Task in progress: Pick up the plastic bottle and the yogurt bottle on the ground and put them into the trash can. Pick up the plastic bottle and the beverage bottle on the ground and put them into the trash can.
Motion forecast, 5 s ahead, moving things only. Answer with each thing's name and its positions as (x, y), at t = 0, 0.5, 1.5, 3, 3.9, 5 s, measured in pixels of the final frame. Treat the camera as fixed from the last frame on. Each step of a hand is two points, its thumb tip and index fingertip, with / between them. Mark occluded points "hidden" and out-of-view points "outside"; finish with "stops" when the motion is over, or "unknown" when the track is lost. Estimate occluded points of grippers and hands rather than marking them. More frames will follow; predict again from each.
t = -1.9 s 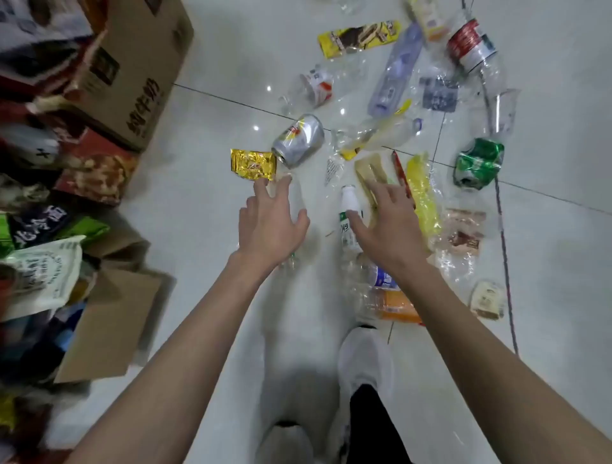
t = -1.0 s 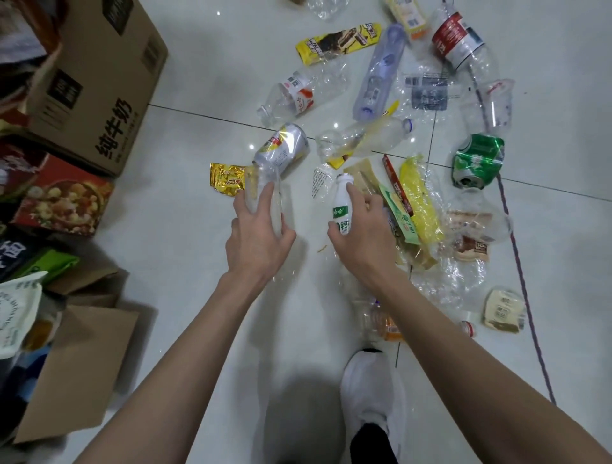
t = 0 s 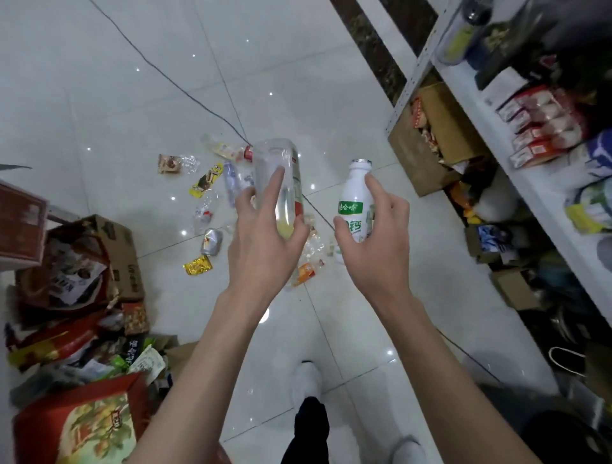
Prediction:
clear plastic bottle with red and white label: (278, 196) (561, 333) (554, 456) stops
white yogurt bottle with green label: (355, 208) (605, 366) (521, 459) stops
clear bottle with blue label: (284, 267) (284, 267) (284, 267) (284, 267) (282, 267) (450, 249)
beverage bottle with orange label: (305, 274) (305, 274) (305, 274) (305, 274) (303, 278) (514, 300)
left hand: (303, 212)/(280, 163) (587, 363)/(585, 310) outside/(571, 448) (291, 271)/(281, 262) (289, 265)/(279, 253) (492, 275)/(484, 244)
right hand: (338, 220)/(370, 176) (610, 383)/outside outside (313, 276)/(320, 260) (298, 284)/(304, 268) (506, 309)/(537, 309)

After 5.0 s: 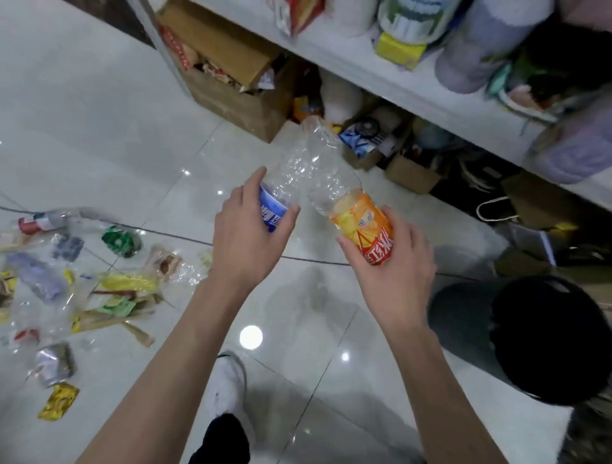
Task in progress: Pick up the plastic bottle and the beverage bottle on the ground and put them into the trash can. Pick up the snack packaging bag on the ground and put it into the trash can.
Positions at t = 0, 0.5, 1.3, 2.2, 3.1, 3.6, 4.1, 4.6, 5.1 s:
clear bottle with blue label: (284, 189) (495, 266) (498, 329) stops
beverage bottle with orange label: (354, 214) (606, 310) (494, 336) stops
long tan and clear snack wrapper: (110, 314) (110, 314) (110, 314) (110, 314) (110, 314) (110, 314) (105, 316) (114, 317) (73, 285)
small green snack packet: (119, 306) (119, 306) (119, 306) (119, 306) (119, 306) (119, 306) (117, 303) (114, 298) (80, 243)
left hand: (296, 204)/(263, 167) (605, 310)/(558, 270) (541, 305)/(520, 284) (378, 253)/(359, 227) (37, 361)/(25, 358) (68, 337)/(55, 339) (93, 315)/(77, 322) (83, 321)/(68, 319) (7, 278)/outside
right hand: (342, 238)/(385, 206) outside (574, 328)/(587, 328) (455, 271)/(488, 242) (71, 323)/(79, 289) (92, 322)/(96, 297) (105, 314)/(104, 298) (101, 302)/(97, 298) (42, 251)/(37, 243)

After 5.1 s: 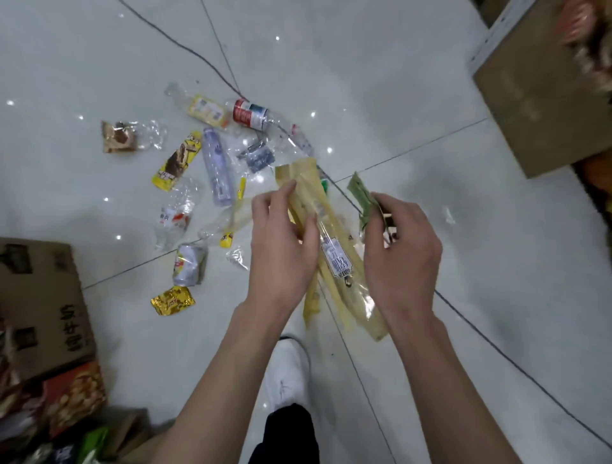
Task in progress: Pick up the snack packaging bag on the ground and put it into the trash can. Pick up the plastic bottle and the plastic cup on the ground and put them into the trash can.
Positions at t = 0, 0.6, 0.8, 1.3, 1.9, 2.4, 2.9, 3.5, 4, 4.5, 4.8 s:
long tan and clear snack wrapper: (332, 249) outside outside outside outside stops
small green snack packet: (367, 204) outside outside outside outside outside outside hidden hidden hidden hidden
left hand: (311, 214)/(297, 181) outside outside outside outside outside outside (443, 313)/(421, 273) (290, 241)/(281, 225) (290, 230)/(274, 211) (298, 215)/(277, 198)
right hand: (378, 213)/(371, 195) outside unknown

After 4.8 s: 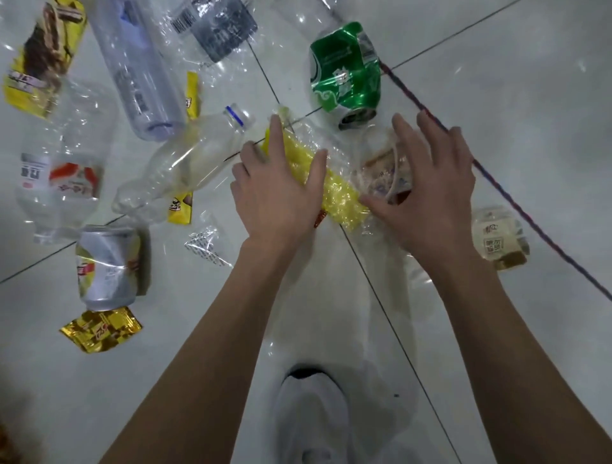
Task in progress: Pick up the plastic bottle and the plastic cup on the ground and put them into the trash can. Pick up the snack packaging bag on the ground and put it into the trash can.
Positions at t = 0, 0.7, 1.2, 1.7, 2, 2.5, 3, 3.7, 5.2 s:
small clear bottle with yellow-green neck: (311, 153) (347, 159) (354, 181) (567, 94) hidden hidden hidden hidden hidden
clear plastic cup with blue lettering: (384, 167) (446, 189) (488, 203) outside hidden hidden hidden hidden hidden
left hand: (321, 151)/(270, 116) (360, 182)/(324, 126) (366, 218)/(335, 149) outside unknown
right hand: (358, 197)/(401, 119) (403, 218)/(476, 152) (437, 231)/(525, 162) outside unknown

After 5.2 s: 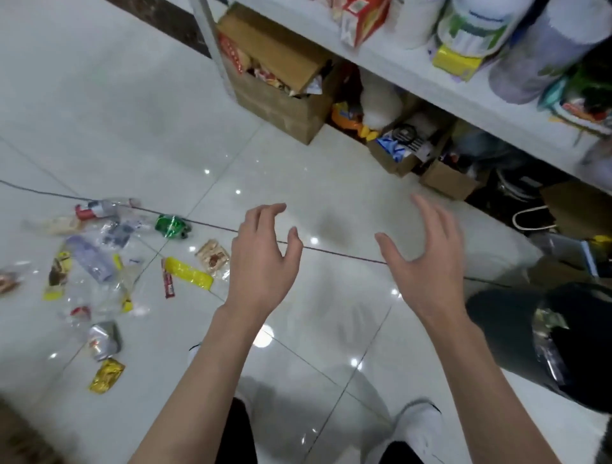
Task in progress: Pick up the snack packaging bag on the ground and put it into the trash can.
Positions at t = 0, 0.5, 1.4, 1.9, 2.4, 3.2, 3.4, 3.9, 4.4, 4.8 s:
long yellow snack wrapper: (188, 274) (188, 274) (187, 272) (195, 274) (190, 271) (345, 186) (453, 215) (600, 339) outside outside
brown and clear chocolate snack bag: (214, 258) (214, 258) (217, 259) (223, 259) (229, 250) (429, 177) (540, 218) outside outside (582, 338)
left hand: (292, 230)/(282, 208) (124, 276)/(114, 264) (193, 270)/(175, 273) (199, 275)/(183, 269) (186, 272)/(180, 259) (342, 172)/(349, 147) (470, 203)/(486, 178) outside outside (610, 299)/outside
right hand: (380, 234)/(411, 196) (195, 256)/(205, 223) (210, 276)/(219, 254) (218, 279)/(221, 257) (222, 268)/(226, 249) (431, 199)/(469, 163) (566, 250)/outside outside outside outside

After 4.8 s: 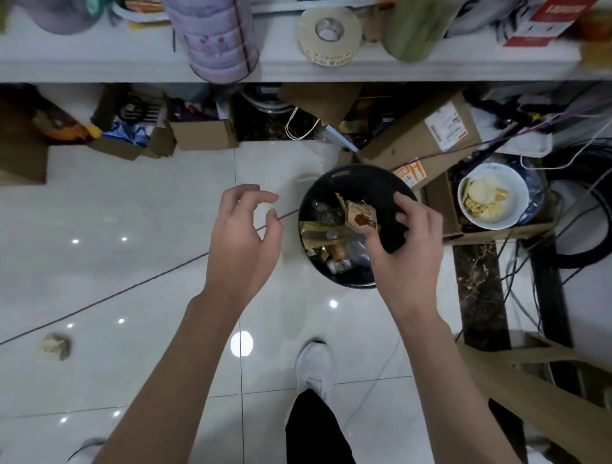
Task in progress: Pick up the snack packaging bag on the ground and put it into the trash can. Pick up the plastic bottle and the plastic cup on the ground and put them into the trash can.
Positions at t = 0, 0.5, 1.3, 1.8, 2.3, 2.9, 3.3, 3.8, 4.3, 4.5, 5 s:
left hand: (270, 212)/(276, 199) outside outside outside outside outside outside outside unknown
right hand: (368, 229)/(395, 195) (107, 239)/(136, 174) outside outside outside outside outside outside unknown

